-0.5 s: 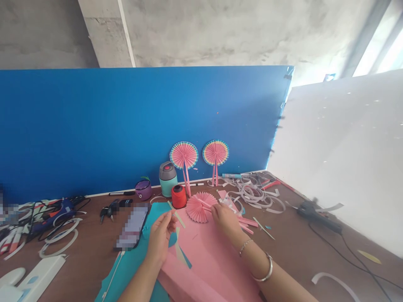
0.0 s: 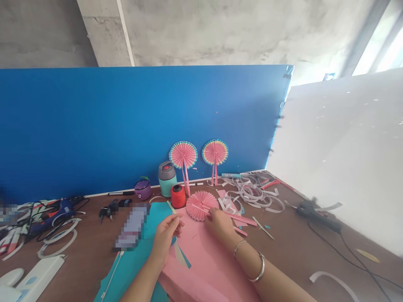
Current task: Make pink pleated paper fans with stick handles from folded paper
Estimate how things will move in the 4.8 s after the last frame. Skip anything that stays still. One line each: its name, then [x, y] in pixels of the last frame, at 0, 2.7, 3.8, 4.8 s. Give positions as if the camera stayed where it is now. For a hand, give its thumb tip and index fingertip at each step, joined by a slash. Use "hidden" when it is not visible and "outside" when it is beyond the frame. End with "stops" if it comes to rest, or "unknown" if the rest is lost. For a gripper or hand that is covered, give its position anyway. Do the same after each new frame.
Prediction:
pink pleated paper fan with handles: [201, 206] [196, 223] [189, 226] [190, 226]
left hand: [180, 216]/[183, 216] [183, 219]/[187, 218] [176, 216]/[171, 212] [178, 222]/[181, 215]

